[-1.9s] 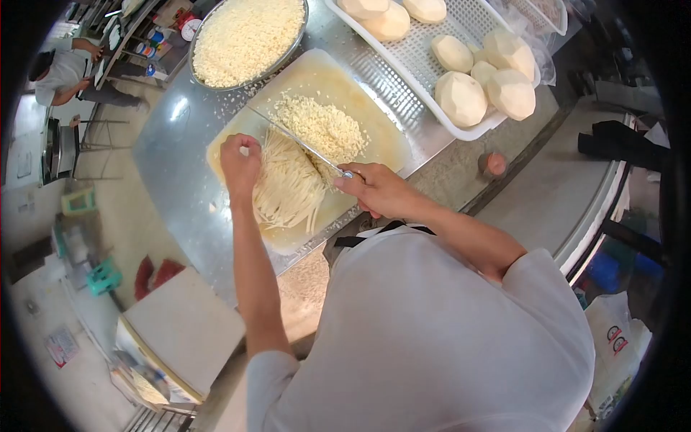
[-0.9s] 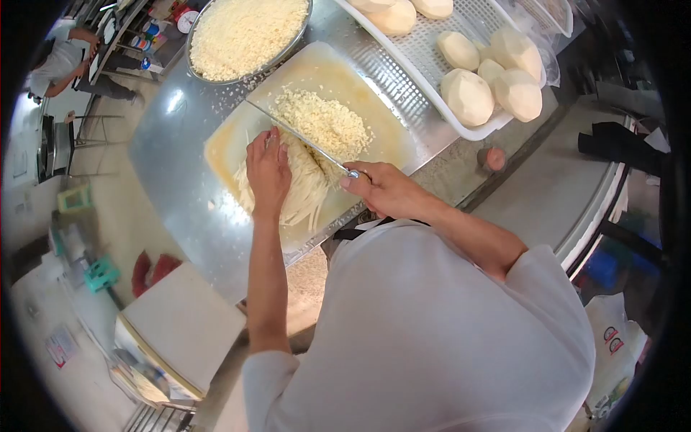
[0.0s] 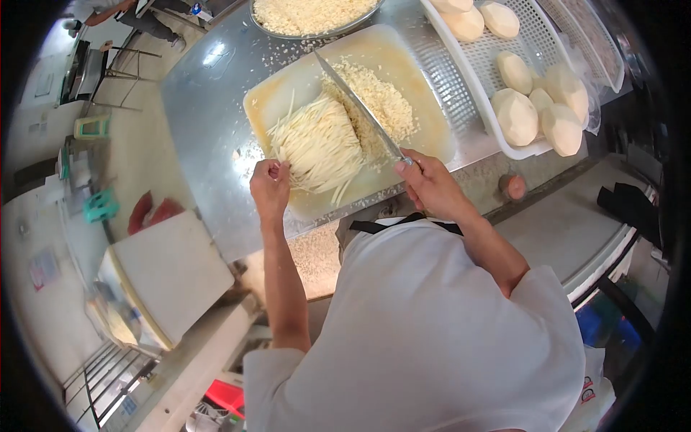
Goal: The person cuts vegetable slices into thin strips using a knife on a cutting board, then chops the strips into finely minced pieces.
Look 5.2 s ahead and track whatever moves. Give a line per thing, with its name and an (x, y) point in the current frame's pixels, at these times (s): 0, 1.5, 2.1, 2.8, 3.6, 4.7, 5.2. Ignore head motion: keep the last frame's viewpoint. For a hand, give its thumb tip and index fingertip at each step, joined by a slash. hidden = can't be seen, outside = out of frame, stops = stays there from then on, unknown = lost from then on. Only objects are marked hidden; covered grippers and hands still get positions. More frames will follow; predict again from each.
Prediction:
steel kitchen knife: (364, 111) (342, 106) (343, 99) (335, 98) (336, 102) (333, 106) (346, 115)
left hand: (285, 165)/(279, 167) (330, 111)/(327, 103) (317, 100)/(318, 94) (319, 104)/(320, 103) (320, 107)/(320, 102) (324, 115)/(323, 111) (341, 127)/(340, 122)
right hand: (396, 165)/(396, 154) (359, 149)/(359, 152) (370, 137)/(380, 145) (357, 133)/(371, 148) (357, 137)/(372, 154) (364, 141)/(375, 154) (371, 170)/(377, 189)

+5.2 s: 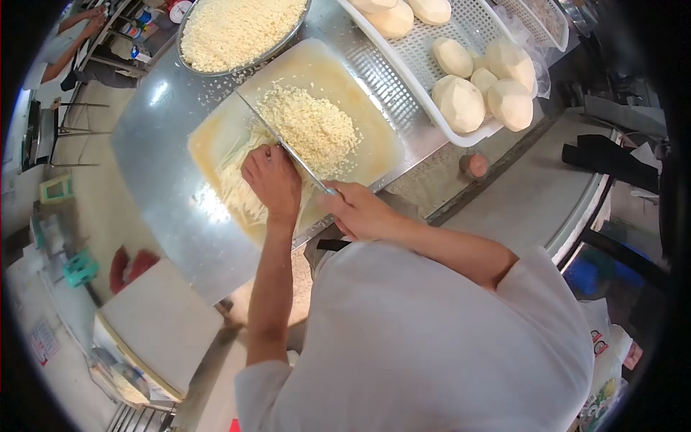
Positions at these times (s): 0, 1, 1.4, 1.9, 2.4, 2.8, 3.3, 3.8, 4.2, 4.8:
steel kitchen knife: (284, 145) (292, 151) (284, 150) (291, 155) (279, 140) (279, 135) (267, 139) (263, 138) (271, 136) (265, 142)
left hand: (284, 156)/(281, 150) (284, 162)/(283, 156) (280, 158)/(278, 152) (280, 160)/(281, 152) (275, 152)/(274, 144) (246, 142)/(245, 133) (257, 145)/(257, 138) (259, 146)/(261, 142) (251, 140)/(248, 138) (257, 147)/(258, 142)
right hand: (319, 195)/(329, 211) (317, 210)/(315, 204) (316, 205)/(314, 209) (313, 211)/(315, 200) (300, 180)/(301, 175) (302, 176)/(310, 188) (295, 172)/(302, 178) (294, 170)/(309, 182) (297, 165)/(306, 172) (299, 174)/(314, 186)

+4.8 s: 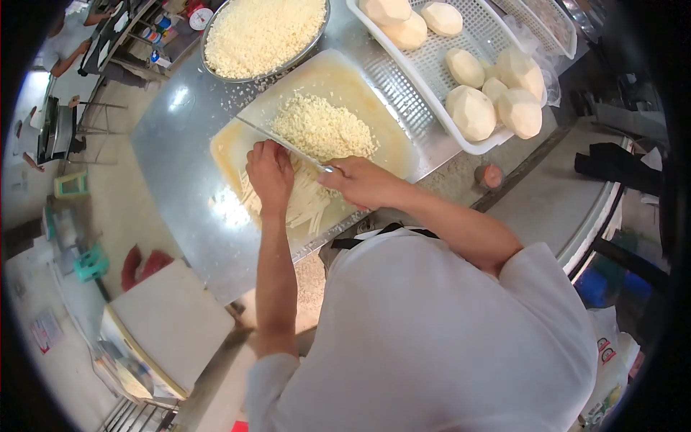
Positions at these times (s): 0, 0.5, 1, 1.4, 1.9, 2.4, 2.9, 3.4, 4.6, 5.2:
left hand: (278, 151)/(279, 146) (280, 155)/(279, 148) (282, 155)/(281, 152) (283, 158)/(282, 154) (293, 166)/(290, 158) (292, 166)/(291, 159) (266, 153)/(267, 146) (276, 159)/(275, 152) (276, 162)/(276, 159) (262, 145)/(264, 140)
right hand: (319, 177)/(333, 189) (313, 170)/(332, 184) (315, 170)/(331, 183) (319, 179)/(338, 190) (322, 185)/(332, 199) (321, 198)/(332, 211) (323, 180)/(328, 187) (311, 180)/(324, 189) (314, 179)/(334, 190) (317, 175)/(329, 184)

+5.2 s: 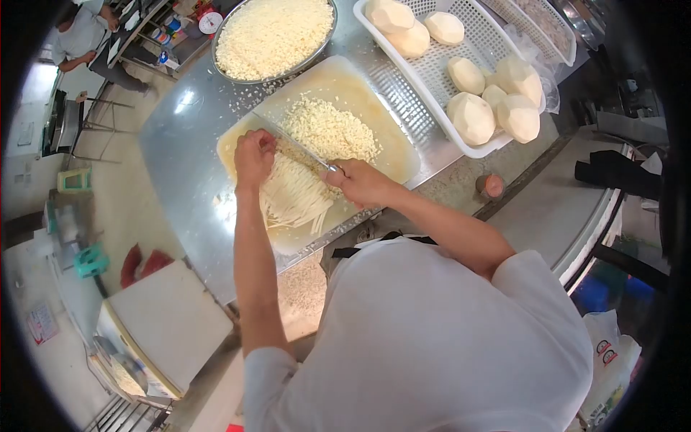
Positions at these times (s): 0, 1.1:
left hand: (268, 146)/(270, 141) (254, 161)/(253, 155)

